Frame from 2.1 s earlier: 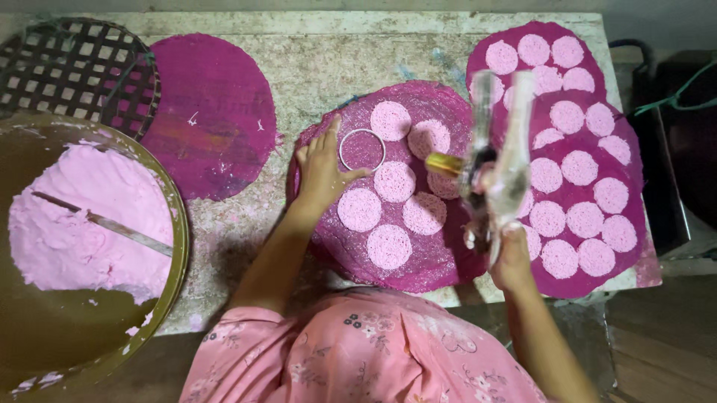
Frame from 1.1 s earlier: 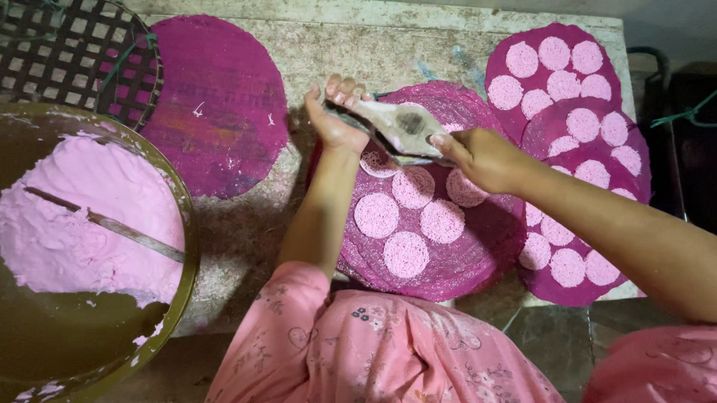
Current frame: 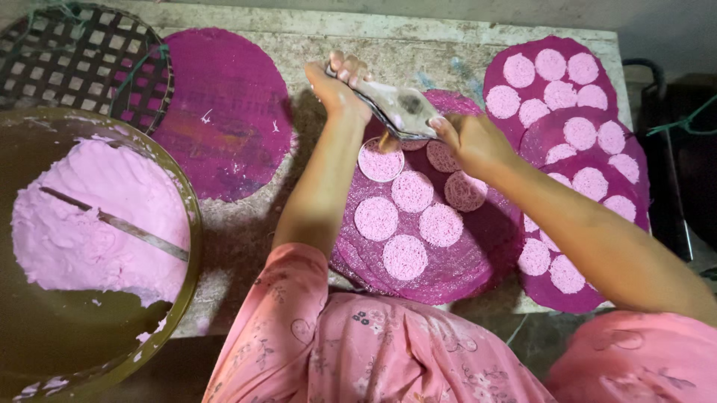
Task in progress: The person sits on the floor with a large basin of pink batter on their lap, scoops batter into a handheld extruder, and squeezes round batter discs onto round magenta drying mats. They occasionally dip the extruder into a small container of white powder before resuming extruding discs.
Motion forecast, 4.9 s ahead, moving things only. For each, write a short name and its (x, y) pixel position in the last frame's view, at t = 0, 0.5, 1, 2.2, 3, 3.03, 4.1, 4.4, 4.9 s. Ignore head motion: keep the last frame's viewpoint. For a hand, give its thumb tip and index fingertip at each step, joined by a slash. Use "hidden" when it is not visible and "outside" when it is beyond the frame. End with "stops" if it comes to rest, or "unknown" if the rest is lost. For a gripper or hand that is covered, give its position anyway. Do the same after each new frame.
handheld lever extruder with brass nozzle: (400, 112) (413, 99) (494, 133) (571, 214) (283, 400) (275, 398) (162, 264) (159, 272) (153, 277)
thin white ring mold: (381, 160) (381, 160) (380, 159) (344, 179) stops
left hand: (315, 47)/(334, 63) (367, 102)/(371, 89) (360, 171)/(374, 141) (354, 202)/(329, 137) (255, 346)/(275, 331) (239, 342)/(256, 329) (166, 313)/(173, 307) (166, 324)/(173, 321) (162, 325)/(166, 318)
right hand: (434, 122)/(444, 138) (440, 116)/(437, 132) (511, 167)/(478, 175) (570, 259)/(539, 241) outside/(329, 388) outside/(325, 385) (189, 290)/(158, 319) (193, 317)/(164, 332) (157, 319)/(94, 332)

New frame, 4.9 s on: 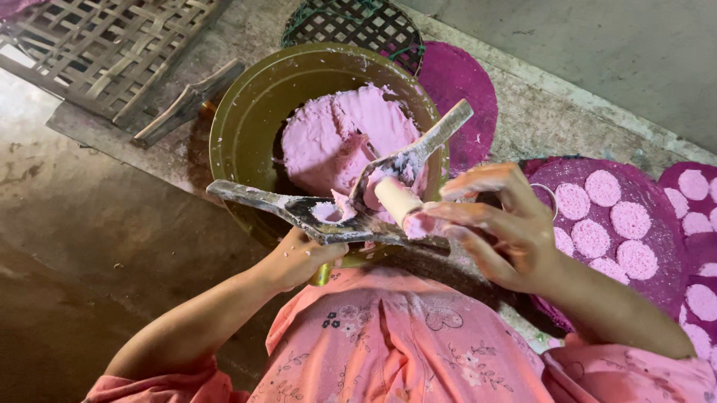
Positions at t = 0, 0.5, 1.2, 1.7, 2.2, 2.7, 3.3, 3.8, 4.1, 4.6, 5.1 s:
handheld lever extruder with brass nozzle: (356, 206) (325, 190) (264, 182) (256, 192) (278, 162) (356, 176) (337, 74) (351, 98) (369, 149) (360, 154) (333, 134)
long narrow batter spatula: (369, 151) (380, 153) (393, 156) (370, 226) (413, 223) (404, 198) (394, 170) (411, 158) (428, 179) (420, 180) (407, 166)
left hand: (345, 247)/(346, 244) (319, 230)/(319, 222) (288, 199)/(268, 175) (279, 215)/(277, 209) (301, 169)/(277, 129) (364, 199)/(370, 163) (349, 103)/(353, 62) (361, 106)/(345, 46) (375, 171)/(379, 128) (362, 179)/(370, 150) (343, 139)/(351, 96)
right hand: (453, 226)/(437, 209) (414, 184)/(375, 190) (424, 163)/(427, 170) (392, 235)/(395, 237) (455, 233)/(427, 221) (391, 207)/(389, 194) (408, 192)/(405, 163) (434, 172)/(426, 177) (389, 184)/(399, 169) (393, 189)/(395, 181) (404, 181)/(397, 160)

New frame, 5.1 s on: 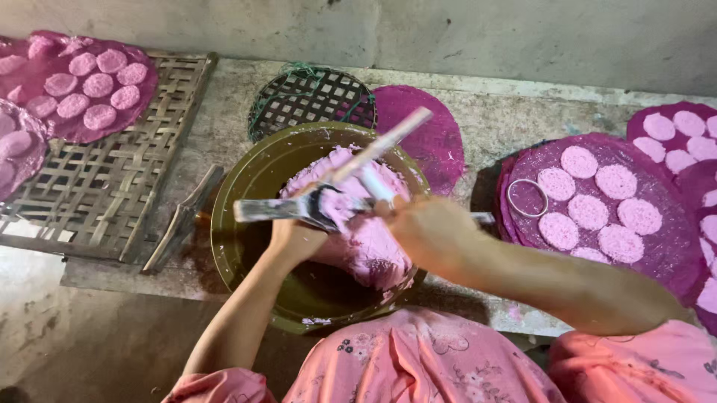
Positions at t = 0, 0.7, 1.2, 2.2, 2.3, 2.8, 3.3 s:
handheld lever extruder with brass nozzle: (323, 201) (312, 163) (335, 173) (607, 241) (620, 230) (586, 187) (545, 177)
long narrow batter spatula: (398, 208) (368, 191) (388, 209) stops
left hand: (333, 203)/(326, 163) (332, 180)/(316, 138) (331, 208)/(335, 184) (610, 267)/(601, 232) (634, 264)/(620, 192) (499, 130)/(514, 120) (463, 125)/(483, 128)
right hand: (401, 223)/(388, 206) (378, 207)/(372, 193) (405, 199)/(411, 138) outside/(628, 247) (715, 269)/(620, 270) (652, 194)/(608, 220) (592, 186)/(591, 230)

